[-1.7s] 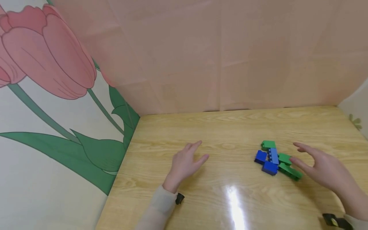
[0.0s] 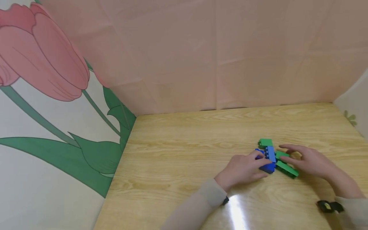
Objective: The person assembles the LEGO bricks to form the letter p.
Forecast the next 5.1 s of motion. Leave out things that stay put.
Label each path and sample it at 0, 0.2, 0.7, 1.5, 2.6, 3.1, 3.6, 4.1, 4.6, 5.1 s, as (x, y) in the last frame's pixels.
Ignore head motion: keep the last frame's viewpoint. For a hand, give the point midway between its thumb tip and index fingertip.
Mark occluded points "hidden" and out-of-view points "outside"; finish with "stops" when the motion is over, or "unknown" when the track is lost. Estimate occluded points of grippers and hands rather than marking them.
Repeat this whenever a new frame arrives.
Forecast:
dark blue square brick: (269, 167) (269, 167) (270, 169) (270, 169) (267, 165) (259, 158) (242, 152) (229, 148) (227, 149) (227, 150)
green square brick: (281, 155) (281, 155) (281, 155) (283, 155) (284, 152) (285, 150) (282, 148) (282, 147) (280, 146) (275, 145)
left hand: (278, 169) (281, 170) (282, 170) (280, 171) (279, 166) (269, 158) (250, 152) (235, 148) (233, 149) (233, 151)
right hand: (287, 152) (285, 152) (283, 154) (284, 154) (288, 150) (291, 149) (291, 148) (290, 147) (290, 146) (286, 145)

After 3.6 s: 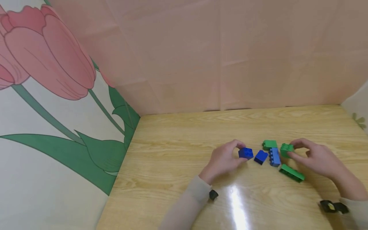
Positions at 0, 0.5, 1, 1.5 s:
dark blue square brick: (246, 153) (232, 149) (230, 150) (230, 151)
green square brick: (287, 150) (286, 149) (284, 148) (279, 147)
left hand: (254, 153) (239, 149) (237, 150) (236, 152)

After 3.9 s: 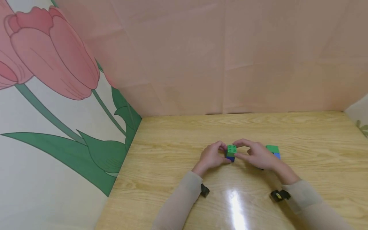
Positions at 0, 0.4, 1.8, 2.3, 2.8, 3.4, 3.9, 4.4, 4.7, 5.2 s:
right hand: (241, 150) (240, 149) (239, 148) (239, 148) (253, 143) (266, 140) (275, 140) (282, 142) (285, 143) (287, 148)

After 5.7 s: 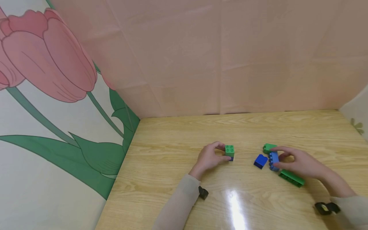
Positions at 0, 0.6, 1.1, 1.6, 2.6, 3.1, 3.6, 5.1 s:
light blue long brick: (274, 160) (274, 160) (275, 160) (270, 161) (240, 175) (240, 176) (243, 177) (244, 177)
right hand: (280, 157) (277, 160) (279, 159) (275, 162) (245, 176) (246, 177) (250, 177) (247, 173)

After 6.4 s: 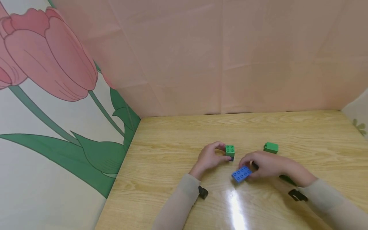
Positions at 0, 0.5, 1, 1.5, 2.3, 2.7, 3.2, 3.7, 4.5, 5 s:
light blue long brick: (241, 174) (241, 164) (239, 149) (237, 147) stops
right hand: (250, 174) (252, 165) (250, 151) (248, 149) stops

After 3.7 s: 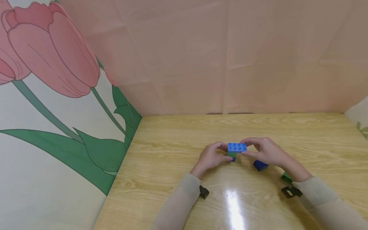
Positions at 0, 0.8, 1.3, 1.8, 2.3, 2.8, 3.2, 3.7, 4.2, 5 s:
right hand: (248, 149) (247, 149) (248, 149) (247, 150) (247, 150) (247, 151) (248, 149) (257, 148) (271, 145) (276, 147)

